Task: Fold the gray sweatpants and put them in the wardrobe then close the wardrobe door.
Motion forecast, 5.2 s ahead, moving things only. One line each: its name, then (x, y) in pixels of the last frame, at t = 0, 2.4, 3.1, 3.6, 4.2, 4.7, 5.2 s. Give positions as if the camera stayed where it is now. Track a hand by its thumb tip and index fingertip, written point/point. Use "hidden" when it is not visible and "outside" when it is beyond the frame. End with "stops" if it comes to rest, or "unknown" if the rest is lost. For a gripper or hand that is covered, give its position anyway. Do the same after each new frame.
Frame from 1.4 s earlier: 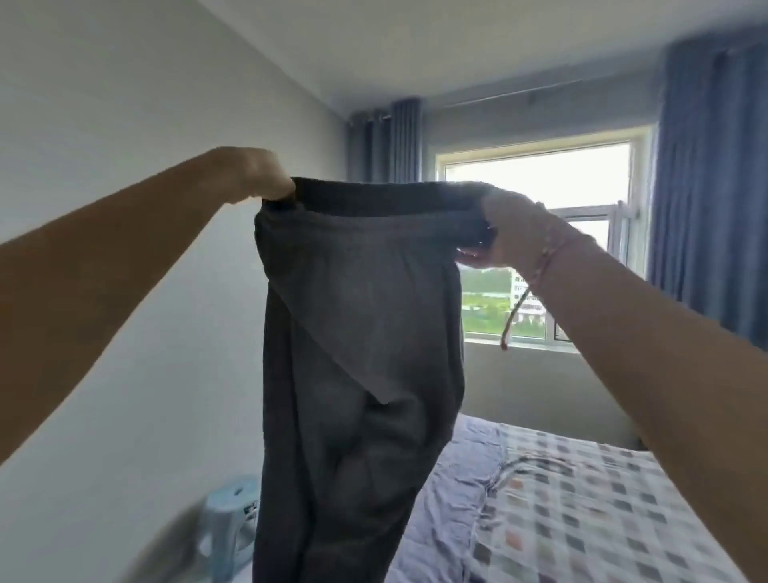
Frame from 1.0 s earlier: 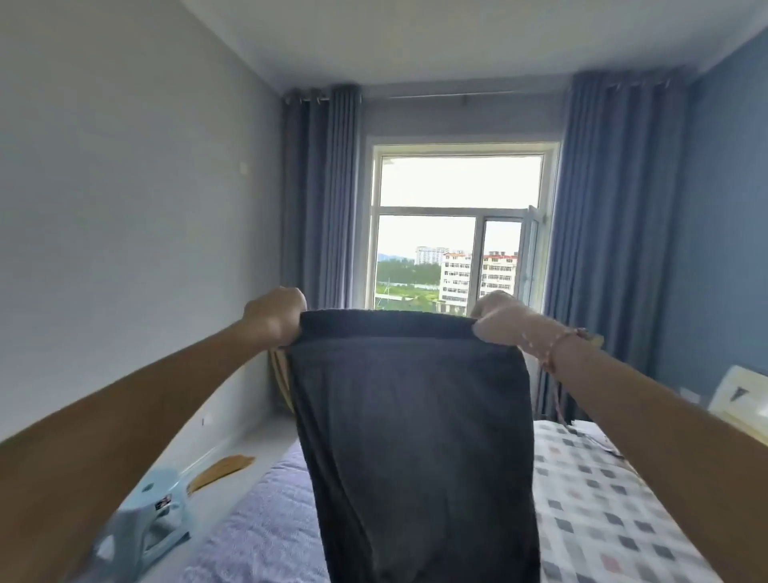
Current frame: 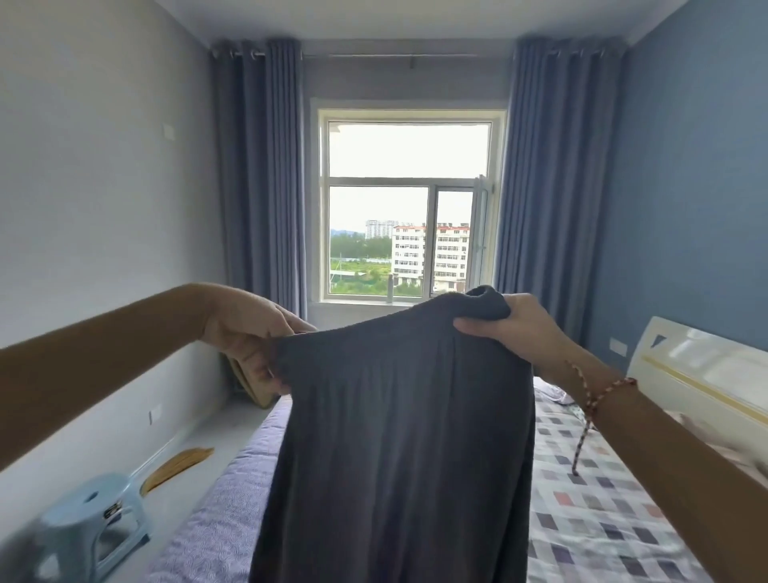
gray sweatpants: (402, 447) (378, 412) (427, 420) (459, 458) (465, 432) (464, 457) (413, 387)
left hand: (292, 362)/(318, 375) (307, 343)/(324, 310) (372, 493)/(405, 543) (406, 499)/(429, 537) (414, 521)/(438, 548) (376, 468)/(407, 465) (353, 351)/(352, 356)
right hand: (454, 325)/(458, 316) (401, 297)/(387, 277) (425, 262)/(433, 249) (463, 289)/(471, 274) (474, 280)/(478, 267) (518, 290)/(523, 281) (516, 246)/(525, 249)

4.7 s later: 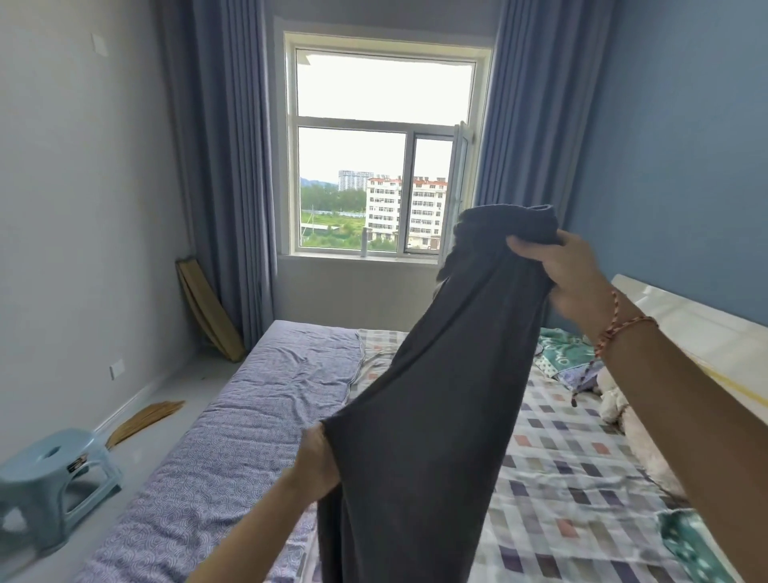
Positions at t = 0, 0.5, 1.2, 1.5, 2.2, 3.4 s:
gray sweatpants: (438, 415) (385, 346) (423, 344) (354, 581) (353, 562) (353, 464)
left hand: (345, 426)/(378, 422) (321, 306)/(320, 312) (304, 358)/(310, 363) outside outside (303, 454)/(307, 458)
right hand: (502, 240)/(508, 230) (503, 190)/(509, 197) (456, 315)/(444, 300) outside outside (394, 438)/(390, 449)

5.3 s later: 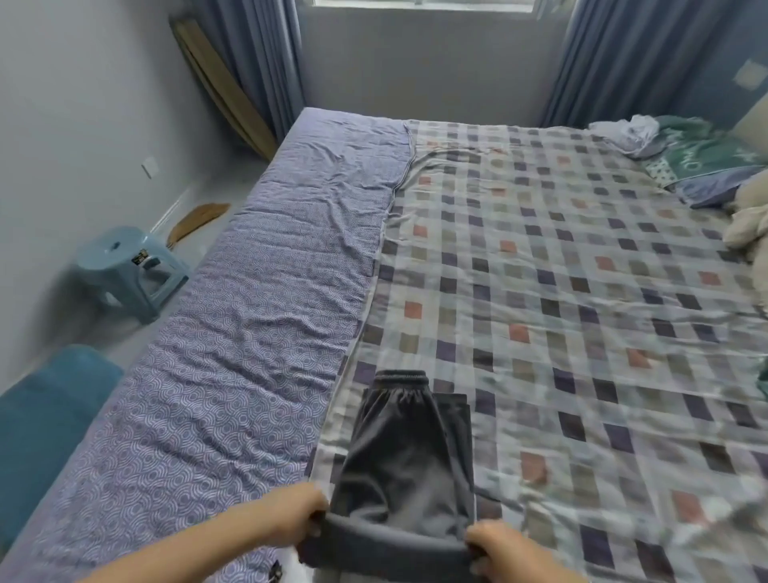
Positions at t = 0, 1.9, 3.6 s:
gray sweatpants: (402, 481) (566, 502) hidden
left hand: (324, 521)/(322, 514) (437, 488)/(451, 470) unknown
right hand: (463, 554)/(478, 553) outside/(631, 524) unknown

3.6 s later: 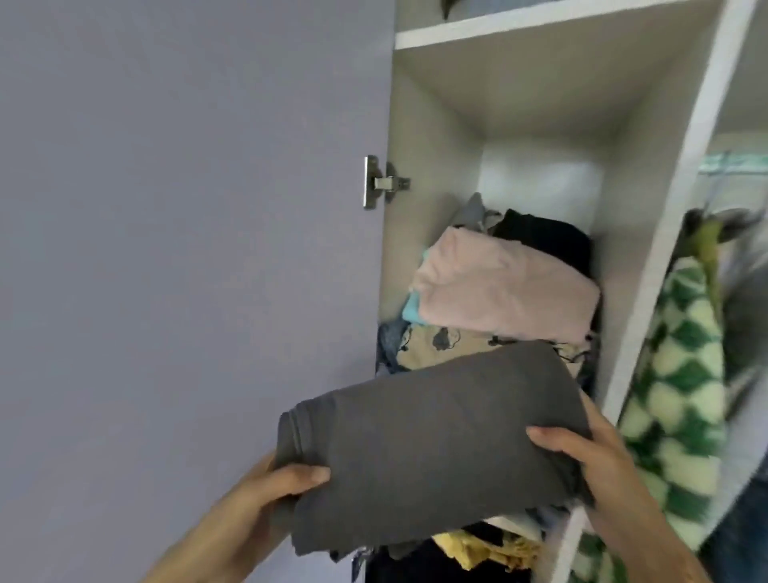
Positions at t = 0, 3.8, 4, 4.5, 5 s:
white wardrobe door with black handle: (192, 276) (192, 276) (192, 276) (492, 283) (483, 297)

